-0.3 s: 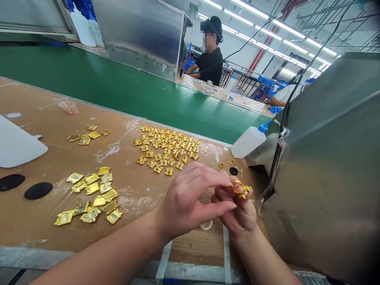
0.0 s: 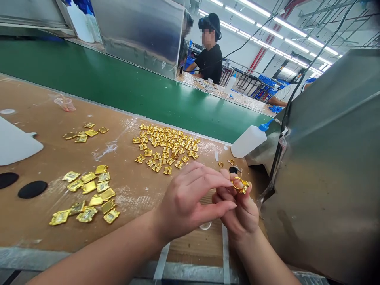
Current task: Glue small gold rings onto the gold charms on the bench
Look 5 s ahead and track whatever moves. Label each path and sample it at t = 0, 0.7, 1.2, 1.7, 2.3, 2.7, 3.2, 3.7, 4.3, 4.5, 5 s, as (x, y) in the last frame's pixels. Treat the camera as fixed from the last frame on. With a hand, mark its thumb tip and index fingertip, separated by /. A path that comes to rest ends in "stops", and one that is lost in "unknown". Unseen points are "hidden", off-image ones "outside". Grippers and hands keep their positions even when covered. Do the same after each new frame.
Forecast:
gold charm with ring: (242, 185) (237, 189) (235, 189) (239, 191) (224, 192) (219, 185) (181, 178) (140, 176) (103, 214) (109, 210) hidden
left hand: (234, 205)/(233, 186) (228, 196)/(232, 192) (228, 193)/(232, 192) (236, 211)/(235, 190) (232, 203)/(228, 181) (221, 195)/(217, 173) (182, 187)/(184, 176) (140, 179)/(139, 175) (107, 224)/(113, 215) (112, 218)/(113, 211) (187, 180)/(191, 172)
right hand: (247, 185)/(234, 190) (241, 188)/(229, 193) (240, 186)/(227, 193) (246, 190)/(232, 196) (224, 199)/(228, 192) (227, 205)/(246, 186) (248, 182)/(246, 176) (242, 171)/(234, 171) (237, 167)/(229, 168) (235, 167)/(227, 168) (213, 171)/(216, 182)

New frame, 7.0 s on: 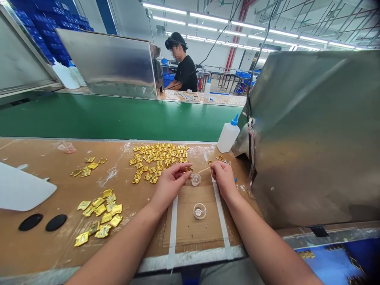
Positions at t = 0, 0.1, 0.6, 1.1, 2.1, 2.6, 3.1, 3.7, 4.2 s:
square gold charm: (188, 169) (188, 170) (188, 174) (192, 176) stops
left hand: (193, 172)/(192, 165) (193, 173)/(192, 166) (190, 172)/(191, 168) (197, 181)/(196, 172) (198, 181)/(196, 174) (196, 181)/(195, 174) (194, 182)/(194, 174) stops
right hand: (210, 165)/(215, 173) (211, 165)/(216, 173) (211, 165)/(216, 173) (208, 167)/(213, 178) (205, 168)/(211, 178) (203, 171)/(210, 181) (202, 176)/(208, 182) (208, 166)/(215, 175) (203, 169)/(210, 177)

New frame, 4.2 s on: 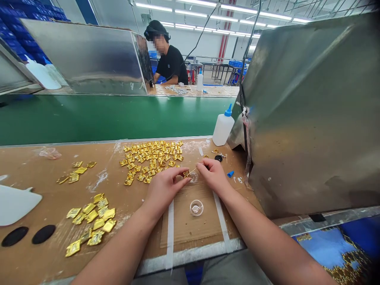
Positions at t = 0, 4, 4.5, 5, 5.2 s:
square gold charm: (186, 174) (175, 191) (176, 191) (187, 164) (179, 165)
small gold ring: hidden hidden hidden (223, 230) (205, 150)
left hand: (188, 179)/(189, 171) (181, 196)/(173, 184) (182, 200)/(175, 185) (196, 169)/(192, 159) (184, 168)/(182, 159)

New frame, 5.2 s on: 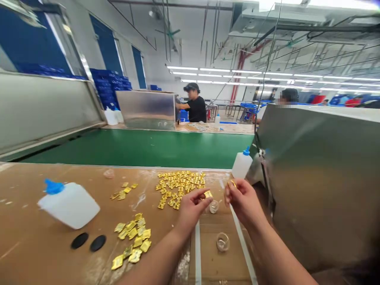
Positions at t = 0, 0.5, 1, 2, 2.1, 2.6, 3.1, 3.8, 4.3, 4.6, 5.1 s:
small gold ring: (233, 184) (221, 183) (224, 179) (220, 178) (221, 179) (227, 183) (227, 183) (229, 183) (220, 188) (212, 194) (211, 195)
right hand: (230, 190)/(232, 193) (224, 182)/(221, 184) (232, 179)/(224, 178) (231, 179)/(220, 177) (229, 180)/(221, 178) (230, 182)/(228, 186) (228, 180)/(226, 184) (232, 179)/(230, 185) (220, 192)/(217, 191) (215, 194)/(209, 195) (215, 194)/(208, 196)

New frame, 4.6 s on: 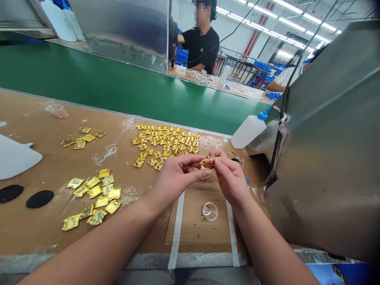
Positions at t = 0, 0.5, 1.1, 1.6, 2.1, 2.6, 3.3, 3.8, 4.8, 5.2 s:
square gold charm: (205, 165) (205, 165) (206, 165) (208, 164) (214, 167) (211, 168) (206, 165) (204, 169) (208, 176) (215, 174)
small gold ring: (210, 162) (209, 162) (208, 161) (210, 160) (216, 163) (213, 165) (206, 169) (202, 172) (205, 180) (212, 179)
left hand: (212, 172)/(209, 160) (213, 173)/(211, 159) (213, 173)/(213, 159) (211, 172)/(214, 156) (203, 177)/(206, 146) (206, 186)/(199, 147) (205, 166)/(208, 154) (206, 174)/(202, 158) (207, 180)/(202, 156) (208, 179)/(203, 160)
right hand: (215, 162)/(205, 161) (215, 162)/(204, 163) (209, 173)/(206, 162) (209, 173)/(209, 163) (212, 175)/(216, 168) (209, 177)/(211, 171) (207, 173)/(216, 164) (211, 178)/(213, 164) (217, 186)/(216, 172) (213, 192)/(220, 161)

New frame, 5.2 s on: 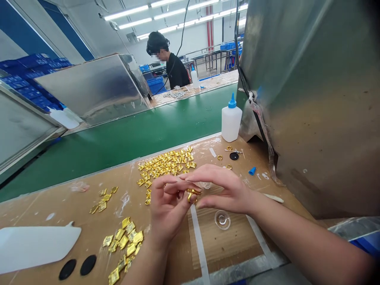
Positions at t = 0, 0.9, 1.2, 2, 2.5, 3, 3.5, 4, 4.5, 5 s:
square gold charm: (194, 192) (192, 192) (191, 192) (188, 179) (189, 170) (188, 161) (192, 155) hidden hidden hidden
small gold ring: (192, 197) (194, 198) (192, 197) (190, 182) (191, 172) hidden hidden hidden hidden hidden
square gold charm: hidden hidden hidden hidden hidden hidden hidden hidden (136, 239) (171, 197)
left hand: (195, 196)/(179, 183) (193, 200)/(188, 210) (193, 200)/(185, 211) (190, 187)/(183, 179) (184, 185)/(182, 169) (173, 181)/(179, 169) (159, 180)/(173, 181) (130, 187)/(145, 188) (141, 239)/(138, 239) (181, 197)/(176, 198)
right hand: (196, 210)/(184, 182) (195, 213)/(177, 183) (195, 214)/(176, 182) (195, 186)/(195, 187) (188, 168)/(196, 173) (186, 160)/(195, 165) (192, 151)/(196, 153) (206, 166)/(219, 172) (208, 172)/(218, 179) (208, 174)/(217, 182)

